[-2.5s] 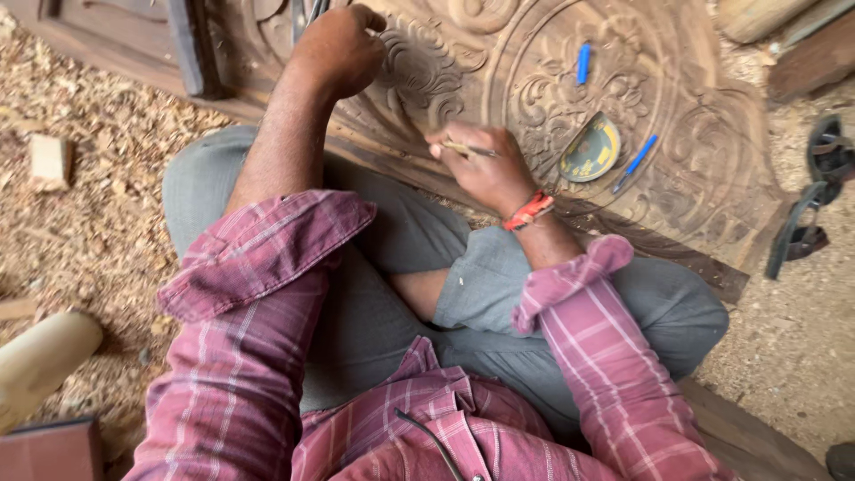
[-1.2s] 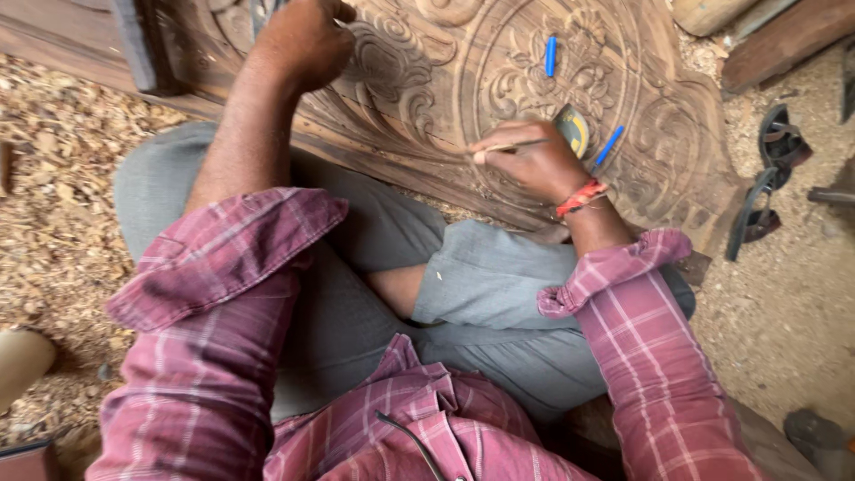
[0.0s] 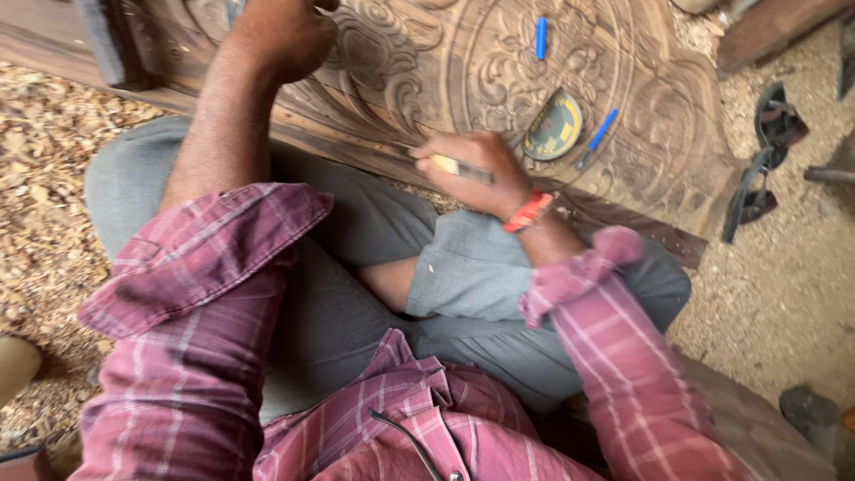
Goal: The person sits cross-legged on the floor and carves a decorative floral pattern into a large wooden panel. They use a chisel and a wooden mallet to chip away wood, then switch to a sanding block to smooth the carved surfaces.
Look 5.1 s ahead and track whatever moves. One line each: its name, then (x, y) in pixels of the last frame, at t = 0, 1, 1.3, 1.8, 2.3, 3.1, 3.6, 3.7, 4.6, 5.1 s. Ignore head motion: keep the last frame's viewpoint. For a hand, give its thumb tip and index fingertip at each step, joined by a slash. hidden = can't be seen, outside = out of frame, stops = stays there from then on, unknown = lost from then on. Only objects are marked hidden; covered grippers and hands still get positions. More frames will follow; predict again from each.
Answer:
flat chisel with tape-wrapped middle: (449, 164) (497, 158) (510, 159) (491, 168) (484, 155) (529, 171) (507, 197) (515, 188) (512, 100) (492, 106)
left hand: (316, 30)/(330, 4) (318, 25)/outside (320, 28)/(334, 1) (321, 24)/outside (316, 33)/(351, 26) (310, 41)/(343, 42) (305, 39)/(340, 33) (307, 41)/(336, 31) (215, 7)/(196, 13) (278, 44)/(226, 34)
right hand: (428, 170)/(424, 158) (477, 165)/(474, 158) (485, 166)/(483, 157) (483, 174)/(486, 166) (469, 160)/(451, 153) (509, 188)/(494, 178) (500, 199)/(478, 188) (510, 199)/(503, 191) (509, 124)/(514, 117) (518, 120)/(529, 121)

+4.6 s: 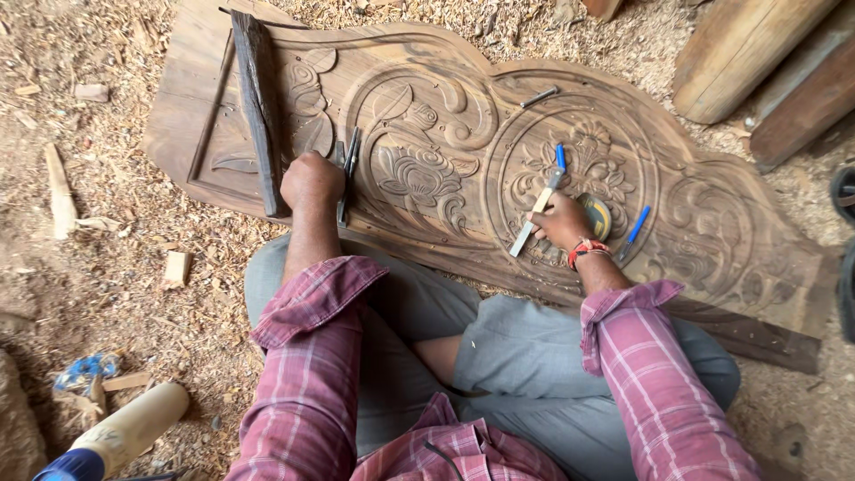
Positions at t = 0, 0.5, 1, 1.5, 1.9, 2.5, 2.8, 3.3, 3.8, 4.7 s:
long dark wooden mallet stick: (259, 114) (259, 114) (259, 114) (259, 114) (259, 114) (264, 124) (479, 95) (486, 195) (441, 168) (349, 95)
thin dark metal carving chisel: hidden (356, 170) (356, 170) (321, 164) (291, 158) (243, 150) (280, 149) (332, 147) (337, 156) (337, 153)
left hand: (326, 165)/(317, 169) (357, 178)/(330, 177) (346, 186)/(342, 187) (362, 179)/(349, 180) (293, 153)/(293, 149) (297, 178)/(270, 171) (442, 208)/(423, 190) (311, 143)/(321, 144) (346, 145)/(336, 145) (344, 149)/(333, 145)
right hand: (528, 215)/(533, 210) (536, 211)/(547, 212) (530, 227)/(536, 224) (521, 251)/(526, 247) (518, 247)/(523, 241) (500, 239)/(502, 229) (475, 178)/(465, 153) (480, 224)/(481, 213) (444, 212)/(450, 206) (387, 183)/(396, 152)

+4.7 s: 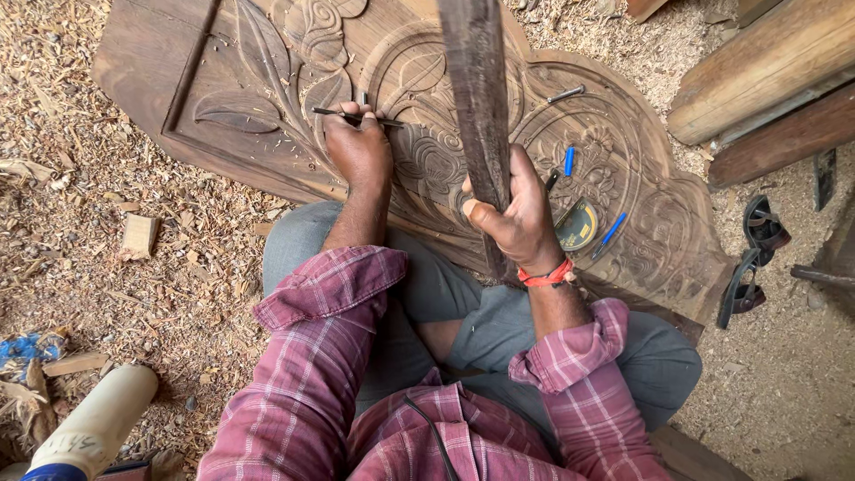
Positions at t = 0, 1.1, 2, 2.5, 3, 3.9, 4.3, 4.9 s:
long dark wooden mallet stick: (481, 114) (346, 65) (362, 36) (386, 34) hidden hidden hidden (460, 41)
thin dark metal carving chisel: (358, 118) hidden (367, 93) (366, 80) (373, 74) (381, 75) (390, 73) (395, 73)
left hand: (368, 115)/(355, 108) (372, 103)/(358, 113) (376, 95)/(357, 83) (371, 87)/(363, 73) (380, 84)/(371, 70) (383, 81)/(378, 68) (386, 81)/(387, 67) (391, 81)/(392, 71)
right hand: (467, 203)/(478, 165) (368, 67)/(318, 44) (406, 50)/(353, 13) (425, 59)/(396, 21) unknown

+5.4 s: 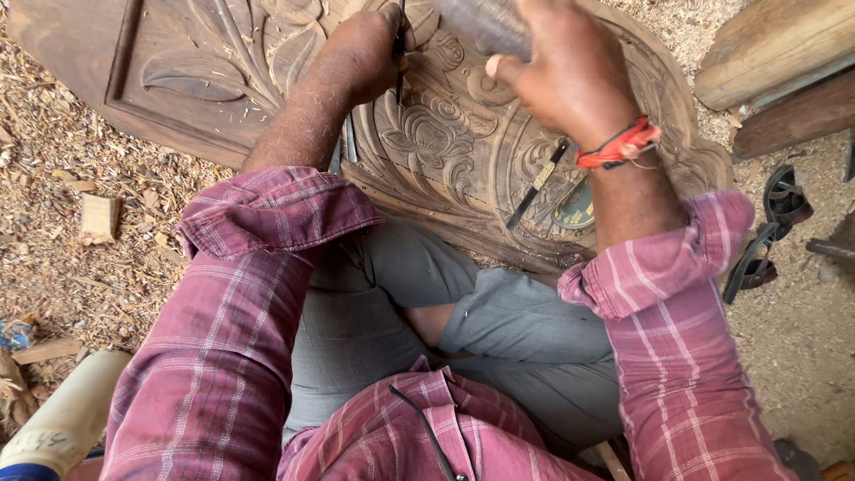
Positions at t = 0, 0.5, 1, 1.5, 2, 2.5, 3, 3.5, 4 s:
long dark wooden mallet stick: (484, 21) (482, 18) (508, 30) (485, 40) (529, 43) (488, 51) (522, 56) (484, 48) (524, 59)
left hand: (396, 57)/(398, 44) (398, 58)/(400, 45) (399, 58)/(397, 46) (399, 58)/(396, 48) (400, 64)/(402, 55) (404, 70)/(401, 58) (397, 66)/(398, 61) (395, 69)/(392, 61) (386, 70)/(392, 65)
right hand: (490, 65)/(508, 0) (485, 52)/outside (510, 70)/outside (509, 74)/(524, 10) (515, 71)/(534, 30) (508, 89)/(526, 30) (509, 85)/(528, 39) (506, 100)/(519, 35) (505, 79)/(521, 41)

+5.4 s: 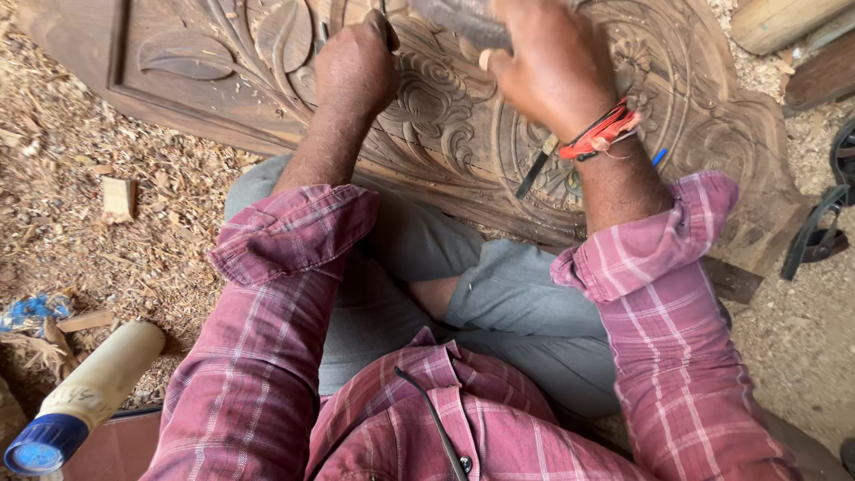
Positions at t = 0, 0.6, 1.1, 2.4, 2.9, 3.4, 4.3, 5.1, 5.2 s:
long dark wooden mallet stick: (461, 17) (424, 9) (434, 18) (500, 135) (508, 124) stops
thin dark metal carving chisel: (383, 27) (367, 34) (385, 72) (341, 59) (307, 38) (313, 56) stops
yellow and green sanding disc: (572, 182) (572, 182) (572, 182) (572, 182) (628, 171) (499, 72) (360, 22) outside (353, 3)
left hand: (388, 56)/(384, 45) (378, 54)/(373, 47) (398, 84)/(382, 71) (360, 77)/(348, 67) (311, 64)/(298, 58) (275, 2)/outside (288, 7)/outside (281, 22)/outside (284, 23)/outside
right hand: (487, 56)/(496, 5) (479, 48)/outside (506, 92)/(516, 3) (504, 157)/(533, 138) (586, 159)/(616, 138) (507, 124)/(516, 100) (396, 114)/(396, 79) (394, 98)/(396, 68) (392, 101)/(392, 68)

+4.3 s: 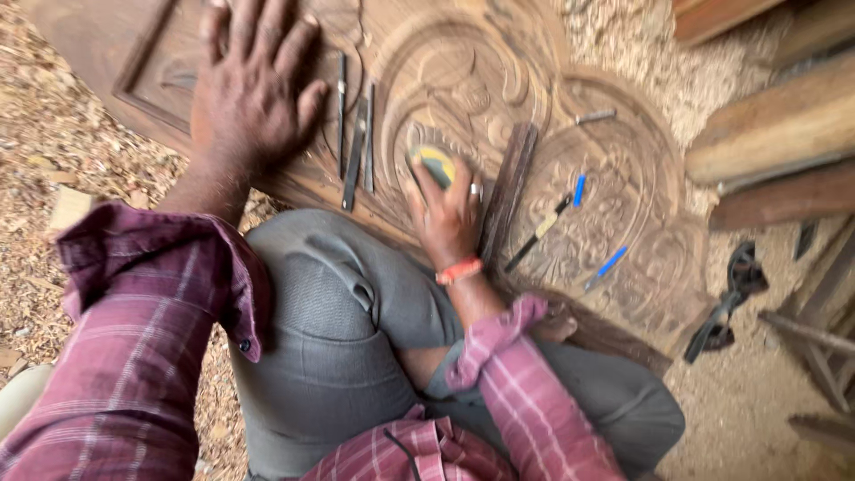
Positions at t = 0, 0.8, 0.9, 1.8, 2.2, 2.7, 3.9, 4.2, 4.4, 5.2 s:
yellow and green sanding disc: (433, 163) (434, 143) (433, 147) (426, 171) (427, 161) (431, 151) (490, 151) (440, 193) (430, 188) (409, 191)
left hand: (327, 77)/(298, 14) (314, 86)/(287, 30) (317, 89)/(288, 33) (322, 90)/(299, 28) (318, 85)/(294, 22) (320, 82)/(298, 14) (323, 86)/(302, 19) stops
right hand: (408, 189)/(416, 158) (411, 177)/(419, 149) (407, 178)/(414, 148) (405, 207)/(409, 164) (409, 199)/(409, 161) (400, 179)/(411, 147) (443, 171)/(453, 139) (411, 217)/(416, 187) (410, 218)/(410, 185) (410, 219)/(408, 188)

